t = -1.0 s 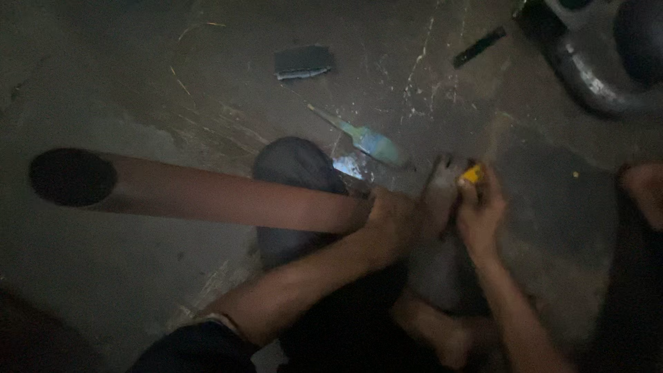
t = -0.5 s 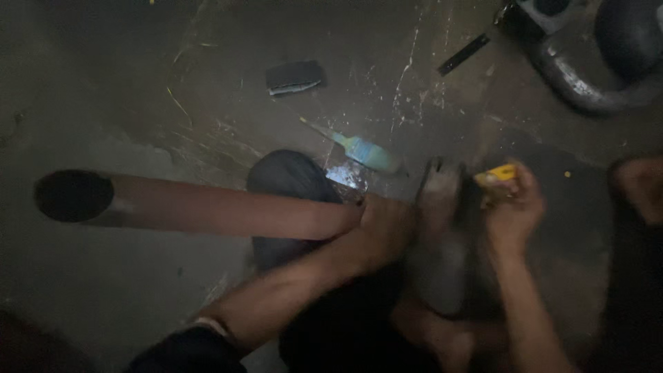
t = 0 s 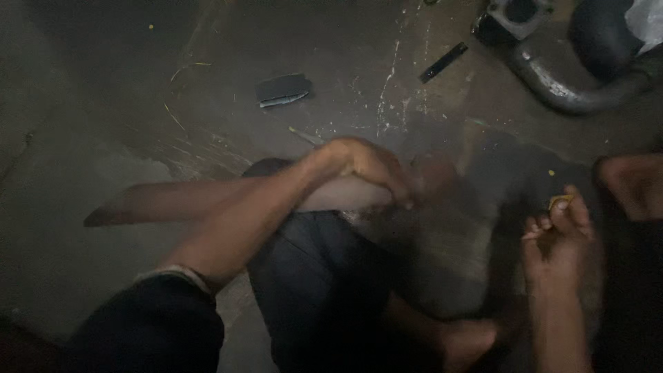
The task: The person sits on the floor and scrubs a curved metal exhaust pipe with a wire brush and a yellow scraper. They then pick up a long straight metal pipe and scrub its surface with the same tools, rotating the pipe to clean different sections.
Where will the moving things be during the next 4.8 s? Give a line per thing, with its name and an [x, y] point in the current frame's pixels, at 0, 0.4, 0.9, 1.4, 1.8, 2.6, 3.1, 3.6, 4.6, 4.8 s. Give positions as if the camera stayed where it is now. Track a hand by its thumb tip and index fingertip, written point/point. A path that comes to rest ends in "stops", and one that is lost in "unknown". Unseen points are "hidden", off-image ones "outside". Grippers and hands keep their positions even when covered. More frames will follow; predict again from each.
long reddish-grey metal pipe with a curved end: [331, 195] [325, 179] [334, 177] [336, 184] [330, 177] [313, 210] [346, 290] [348, 286] [370, 288] [368, 287]
small yellow scraper: [560, 200] [569, 200] [579, 202] [572, 211] [577, 212] [560, 217] [443, 207] [433, 212] [444, 218] [439, 219]
left hand: [407, 205]/[400, 201] [399, 181]/[392, 156] [403, 167]/[396, 134] [419, 175]/[404, 146] [402, 165]/[385, 129] [369, 181]/[347, 142] [392, 245]/[349, 222] [388, 242]/[353, 231] [400, 268]/[372, 227] [400, 271]/[369, 228]
right hand: [557, 202]/[566, 190] [568, 202]/[580, 189] [578, 200]/[589, 187] [572, 212]/[583, 200] [572, 214]/[587, 198] [561, 218]/[567, 216] [443, 203]/[436, 201] [432, 209]/[429, 208] [443, 212]/[438, 210] [437, 217]/[432, 215]

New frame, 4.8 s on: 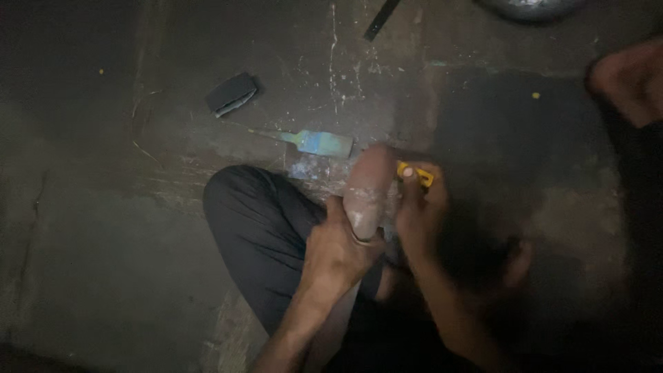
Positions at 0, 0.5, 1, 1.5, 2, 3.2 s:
long reddish-grey metal pipe with a curved end: [353, 262] [357, 265] [360, 272] [362, 266] [359, 271] [360, 288]
small yellow scraper: [414, 173] [415, 182] [419, 193] [422, 204] [426, 216] hidden
left hand: [379, 238]/[342, 204] [383, 240]/[345, 208] [384, 244]/[347, 211] [383, 246]/[345, 207] [377, 282]/[375, 248] [376, 276]/[380, 247]
right hand: [411, 172]/[408, 171] [407, 183]/[410, 176] [411, 193]/[411, 183] [425, 197]/[422, 187] [425, 216]/[433, 199] [406, 247]/[406, 240]

